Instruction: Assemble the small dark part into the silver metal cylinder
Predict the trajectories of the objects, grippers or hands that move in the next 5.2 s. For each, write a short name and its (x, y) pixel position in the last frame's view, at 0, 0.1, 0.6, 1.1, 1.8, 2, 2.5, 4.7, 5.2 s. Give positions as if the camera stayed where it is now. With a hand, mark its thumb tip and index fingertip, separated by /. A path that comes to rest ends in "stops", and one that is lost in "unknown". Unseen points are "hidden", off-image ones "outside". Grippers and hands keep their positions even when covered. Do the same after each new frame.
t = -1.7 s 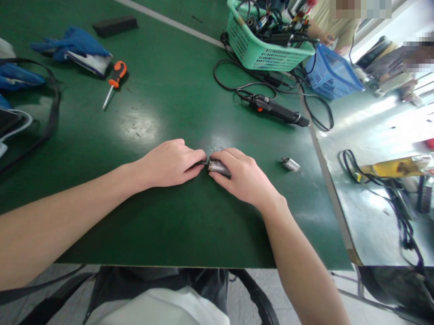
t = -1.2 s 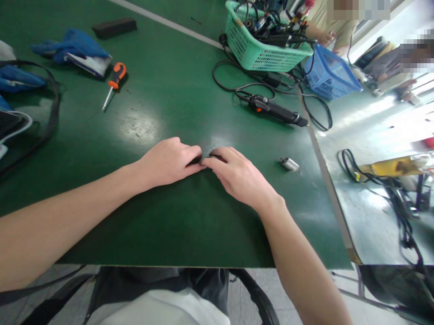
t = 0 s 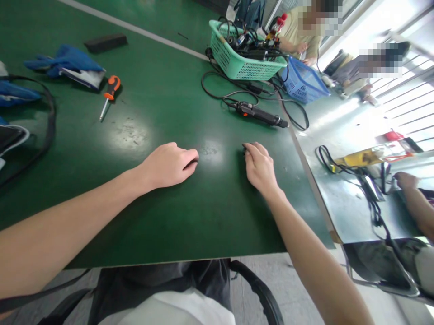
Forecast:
long silver metal cylinder: (245, 148) (227, 148) (199, 143) (208, 141) (208, 143) (208, 143) (206, 145) (203, 149) (202, 149)
short silver metal cylinder: hidden hidden hidden (209, 148) (210, 152) (210, 152) (210, 154) (200, 166) (196, 164)
small dark part: (194, 162) (193, 159) (188, 150) (194, 152) (195, 154) (195, 155) hidden hidden hidden
left hand: (195, 164)/(193, 164) (194, 160)/(193, 158) (187, 152)/(188, 146) (192, 156)/(197, 148) (193, 158)/(197, 152) (194, 158)/(197, 152) (205, 177)/(197, 160) outside outside
right hand: (249, 153)/(241, 145) (231, 151)/(222, 144) (204, 143)/(194, 130) (209, 157)/(204, 149) (208, 159)/(204, 152) (208, 159)/(205, 150) (207, 161)/(206, 149) (205, 165)/(203, 154) (203, 166)/(202, 154)

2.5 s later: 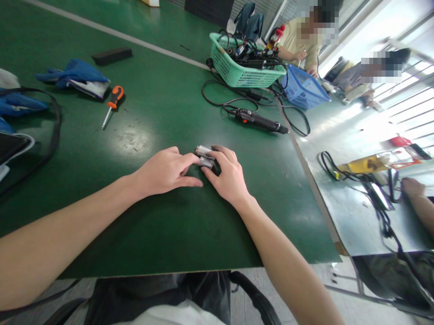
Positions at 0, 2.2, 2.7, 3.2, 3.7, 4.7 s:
short silver metal cylinder: (207, 162) (197, 174) (193, 173) (192, 173) (193, 173) (199, 168)
left hand: (203, 184)/(196, 168) outside outside (1, 169)/outside outside (189, 165)/(198, 152)

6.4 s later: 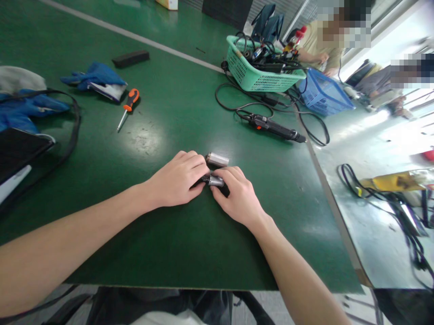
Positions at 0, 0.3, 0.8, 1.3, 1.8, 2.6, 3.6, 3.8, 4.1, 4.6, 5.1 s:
short silver metal cylinder: (216, 181) (216, 183) (216, 185) (218, 184) (218, 185) (220, 184) (215, 187) (230, 179) (283, 168) (284, 171) (283, 172)
left hand: (203, 181)/(205, 179) (206, 181)/(204, 182) (206, 183)/(203, 182) (206, 182)/(203, 182) (205, 182)/(203, 182) (206, 182)/(204, 182) (210, 188)/(201, 178) (209, 189)/(202, 178) (209, 184)/(203, 178) (207, 183)/(203, 178) (203, 177)/(203, 177)
right hand: (215, 186)/(210, 177) (209, 188)/(208, 178) (209, 188)/(207, 179) (212, 187)/(210, 181) (213, 188)/(210, 182) (215, 187)/(212, 181) (217, 191)/(201, 186) (237, 183)/(224, 179) (281, 171)/(274, 164) (278, 172)/(277, 160) (215, 170)/(214, 152)

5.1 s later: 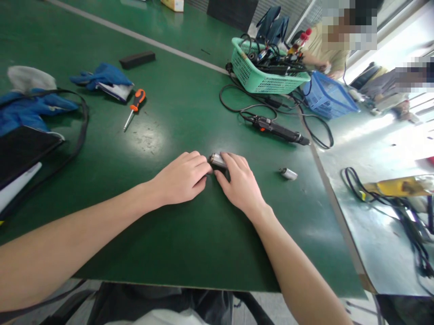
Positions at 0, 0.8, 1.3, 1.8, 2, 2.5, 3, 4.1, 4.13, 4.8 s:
long silver metal cylinder: (218, 162) (221, 182) (221, 185) (222, 185) (222, 185) (223, 185) (224, 186) (224, 185) (224, 185) (254, 154)
right hand: (219, 170)/(218, 153) (220, 188)/(216, 175) (218, 190)/(213, 179) (218, 190)/(212, 179) (218, 189)/(212, 179) (219, 189)/(213, 180) (220, 190)/(215, 182) (220, 190)/(215, 180) (221, 189)/(215, 180) (259, 159)/(248, 151)

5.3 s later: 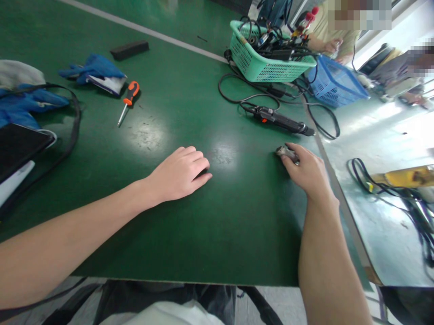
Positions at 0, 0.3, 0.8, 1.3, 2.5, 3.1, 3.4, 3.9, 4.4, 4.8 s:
long silver metal cylinder: (288, 153) (268, 152) (220, 157) (220, 157) (223, 145) stops
short silver metal cylinder: hidden hidden hidden (234, 177) (220, 180) (220, 180) (218, 180) (220, 181) (223, 180) (223, 180)
left hand: (210, 175)/(204, 174) (209, 174)/(203, 173) (204, 167)/(209, 158) (203, 167)/(209, 158) (210, 180)/(208, 179) stops
right hand: (283, 157)/(284, 144) (264, 157)/(263, 145) (219, 167)/(215, 146) (230, 181)/(230, 174) (231, 162)/(226, 144) (228, 160)/(226, 144) (224, 174)/(221, 163) (215, 184)/(213, 179) stops

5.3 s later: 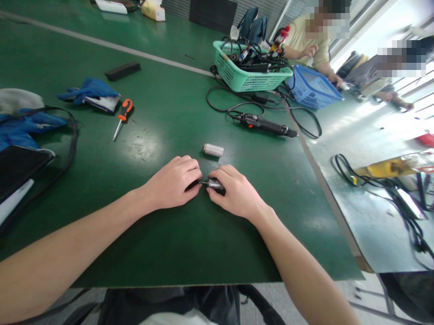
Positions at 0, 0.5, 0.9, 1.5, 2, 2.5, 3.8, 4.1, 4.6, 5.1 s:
long silver metal cylinder: (213, 150) (213, 150) (213, 150) (213, 150) (213, 150) (205, 152) (211, 185) stops
short silver metal cylinder: (215, 183) (215, 184) (232, 168) (289, 159) (294, 160) (292, 163) stops
small dark part: (197, 182) (198, 183) (195, 180) (192, 176) (192, 175) (190, 172) (199, 182) stops
left hand: (200, 184)/(199, 183) (203, 185)/(200, 183) (203, 185)/(196, 180) (194, 175)/(192, 178) (194, 175)/(192, 178) (191, 174)/(190, 175) (203, 183)/(200, 182) stops
right hand: (211, 188)/(208, 182) (211, 188)/(206, 181) (239, 172)/(227, 168) (287, 161)/(283, 155) (289, 158)/(290, 150) (198, 155)/(197, 148) (206, 188)/(202, 179) stops

